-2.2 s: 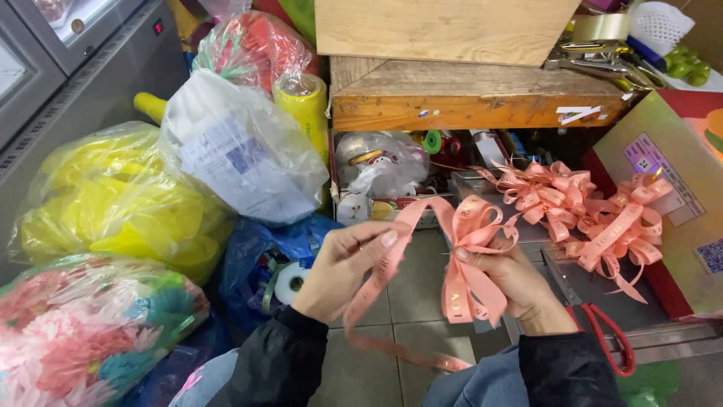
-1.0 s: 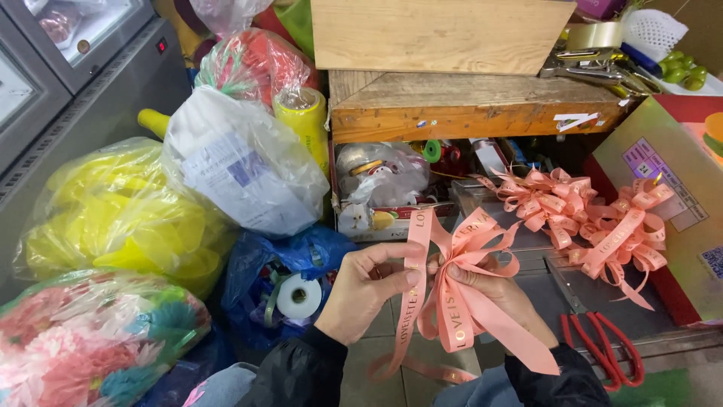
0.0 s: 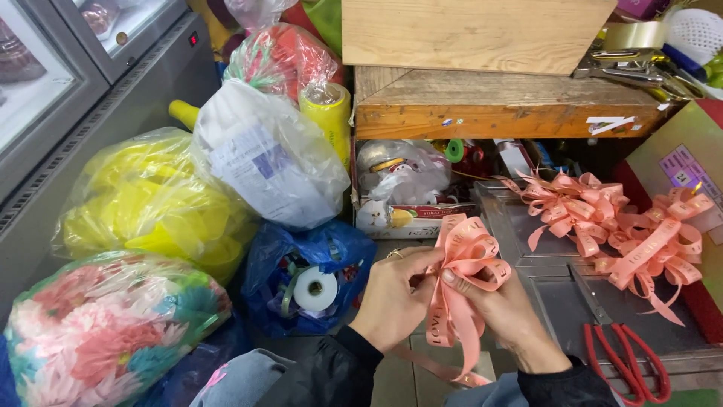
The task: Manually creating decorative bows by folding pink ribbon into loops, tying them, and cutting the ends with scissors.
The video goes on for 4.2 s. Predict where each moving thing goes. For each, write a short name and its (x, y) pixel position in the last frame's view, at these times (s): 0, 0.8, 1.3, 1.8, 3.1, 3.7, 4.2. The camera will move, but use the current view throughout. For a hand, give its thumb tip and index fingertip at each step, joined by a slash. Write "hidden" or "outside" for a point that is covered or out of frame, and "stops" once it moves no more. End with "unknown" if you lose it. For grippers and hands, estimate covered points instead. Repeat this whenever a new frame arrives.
pink ribbon bow: (459, 271) (565, 249) (507, 271) (481, 277) (464, 280) (460, 281) (458, 282)
left hand: (427, 276)/(447, 255) (414, 287)/(420, 276) (404, 263)/(426, 257) (421, 279)/(435, 255) (426, 283)/(439, 245) (442, 289)/(444, 247) (439, 291)/(445, 242)
right hand: (445, 273)/(445, 276) (547, 241)/(544, 241) (496, 268)/(487, 264) (461, 275)/(458, 259) (447, 278)/(448, 262) (454, 278)/(450, 275) (439, 278)/(432, 274)

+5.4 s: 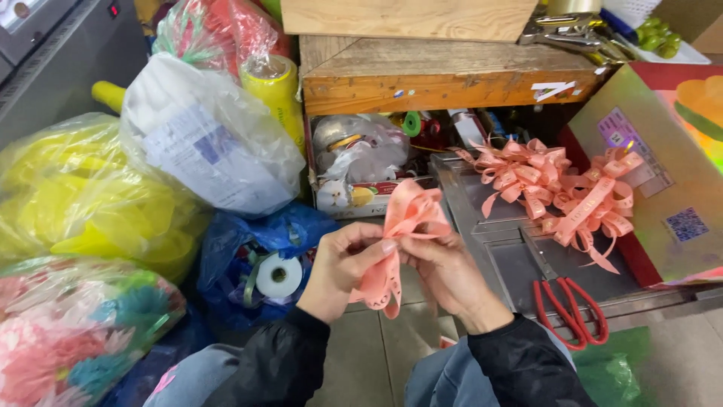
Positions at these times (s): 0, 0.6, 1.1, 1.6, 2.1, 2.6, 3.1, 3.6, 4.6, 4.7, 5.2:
pink ribbon bow: (398, 237) (354, 217) (362, 224) (367, 226) (353, 224) (334, 214) (339, 214) (340, 214) (340, 230) (335, 218) (369, 236)
red-handled scissors: (554, 285) (554, 285) (554, 285) (554, 285) (554, 285) (549, 282) (465, 239) (469, 233) (525, 266) stops
gold twist tie: hidden hidden (420, 168) (399, 209) (369, 227) (347, 214) (350, 214) (352, 217) (360, 228) (414, 220) (381, 218)
left hand: (399, 244)/(393, 237) (346, 218)/(349, 216) (357, 222)/(363, 212) (361, 225)/(371, 209) (352, 219)/(354, 215) (326, 210)/(323, 206) (330, 211)/(326, 210) (334, 211)/(329, 211) (334, 218)/(330, 217) (333, 217)/(331, 215) (366, 232)/(369, 231)
right hand: (400, 241)/(397, 230) (505, 164)/(497, 156) (425, 186)/(429, 170) (401, 205)/(408, 191) (440, 218)/(437, 203) (552, 315)/(569, 309) (489, 234)/(442, 261) (474, 250)/(471, 242) (393, 222)/(388, 217) (414, 231)/(414, 229) (386, 236)/(384, 242)

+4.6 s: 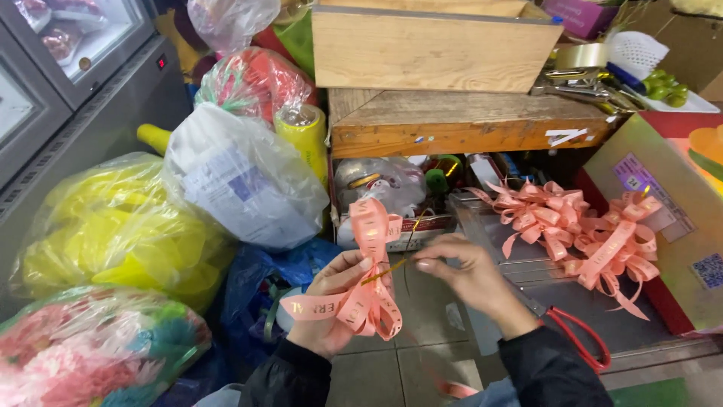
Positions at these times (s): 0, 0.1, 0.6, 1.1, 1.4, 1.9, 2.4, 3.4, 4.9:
pink ribbon bow: (372, 271) (367, 259) (398, 277) (392, 267) (392, 264) (402, 264) (399, 264) (394, 271) (414, 267)
gold twist tie: (390, 269) (440, 262) (408, 260) (375, 258) (364, 256) (388, 260) (413, 263) (407, 289) (424, 267)
left hand: (367, 260)/(363, 259) (365, 259)/(363, 256) (396, 274)/(397, 272) (388, 264)/(385, 266) (385, 263)/(381, 278) (385, 274)/(388, 269) (390, 260)/(392, 253) (386, 260)/(389, 257) (404, 270)/(414, 259)
right hand: (421, 264)/(416, 259) (441, 273)/(441, 271) (414, 278)/(411, 284) (419, 271)/(411, 265) (405, 284)/(402, 272) (407, 282)/(398, 274) (427, 267)/(420, 260) (412, 283)/(400, 277) (426, 270)/(423, 265)

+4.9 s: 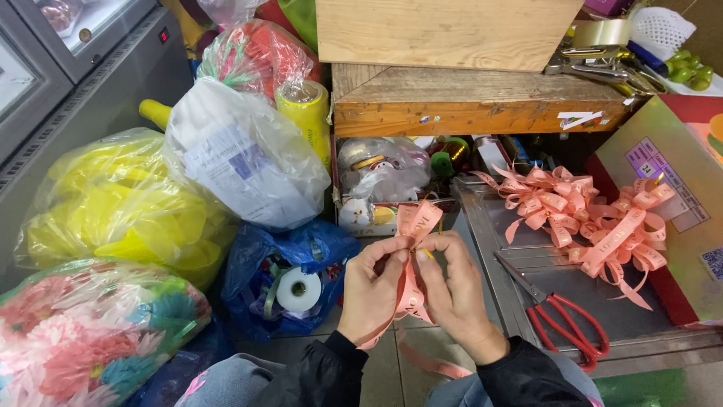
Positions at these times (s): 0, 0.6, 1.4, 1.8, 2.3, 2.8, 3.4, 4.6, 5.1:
pink ribbon bow: (412, 251) (426, 237) (412, 250) (414, 253) (414, 253) (411, 249) (409, 249) (411, 257) (406, 264)
gold twist tie: (423, 251) (434, 262) (414, 249) (422, 257) (422, 262) (427, 258) (415, 268) (416, 261) (421, 266)
left hand: (402, 253)/(413, 243) (413, 269)/(425, 260) (408, 252)/(408, 249) (406, 264)/(416, 262) (405, 262)/(415, 261) (400, 265)/(413, 261) (401, 252)/(406, 255) (404, 264)/(408, 259) (397, 273)/(397, 263)
right hand: (425, 254)/(422, 249) (435, 252)/(439, 255) (424, 254)/(423, 250) (431, 249)/(424, 260) (427, 254)/(418, 264) (424, 258)/(425, 260) (423, 265)/(420, 248) (444, 250)/(446, 240) (418, 269)/(420, 267)

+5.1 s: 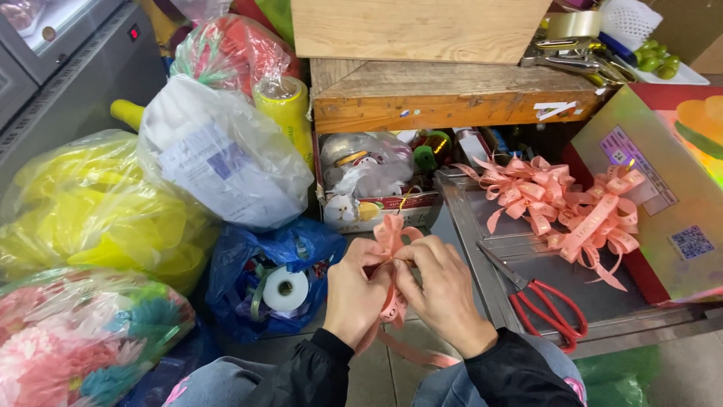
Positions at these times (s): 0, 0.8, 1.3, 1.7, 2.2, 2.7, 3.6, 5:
pink ribbon bow: (391, 258) (392, 268) (396, 266) (386, 255) (392, 230) (394, 258) (386, 245) (390, 252)
gold twist tie: (405, 259) (412, 264) (418, 260) (409, 244) (389, 224) hidden hidden hidden
left hand: (382, 268)/(382, 257) (389, 264)/(388, 259) (384, 254)/(392, 256) (377, 250)/(385, 243) (376, 240)/(345, 230) (400, 272)/(387, 276) (383, 242)/(378, 245) (380, 252)/(374, 250)
right hand: (402, 262)/(405, 260) (533, 280)/(529, 275) (558, 281)/(549, 268) (438, 280)/(433, 232) (413, 229)/(412, 219) (450, 213)/(406, 212) (404, 242)/(400, 228) (404, 243)/(409, 234)

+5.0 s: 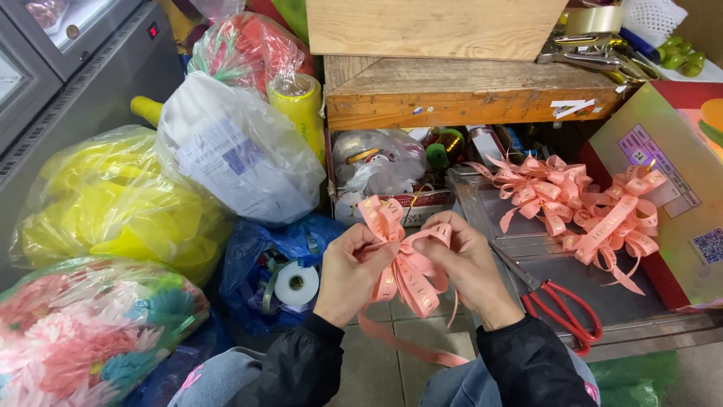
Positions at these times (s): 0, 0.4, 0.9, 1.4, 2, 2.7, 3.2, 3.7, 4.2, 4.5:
pink ribbon bow: (402, 249) (406, 255) (408, 253) (402, 254) (413, 256) (410, 255) (387, 233) (420, 240) (430, 243) (428, 245)
gold twist tie: hidden hidden hidden hidden (412, 254) hidden hidden hidden (429, 242) (427, 242)
left hand: (392, 248)/(386, 247) (403, 251)/(394, 243) (409, 252)/(395, 247) (406, 249)/(390, 243) (412, 251)/(402, 242) (408, 265)/(403, 256) (397, 243)/(388, 239) (401, 266)/(393, 250) (382, 229)/(376, 219) (390, 242)/(387, 259)
right hand: (417, 240)/(421, 232) (431, 230)/(427, 216) (433, 222)/(430, 227) (428, 228)/(421, 242) (444, 220)/(424, 225) (418, 241)/(420, 238) (412, 245)/(414, 223) (428, 231)/(431, 226) (444, 230)/(438, 213) (440, 232)/(433, 212)

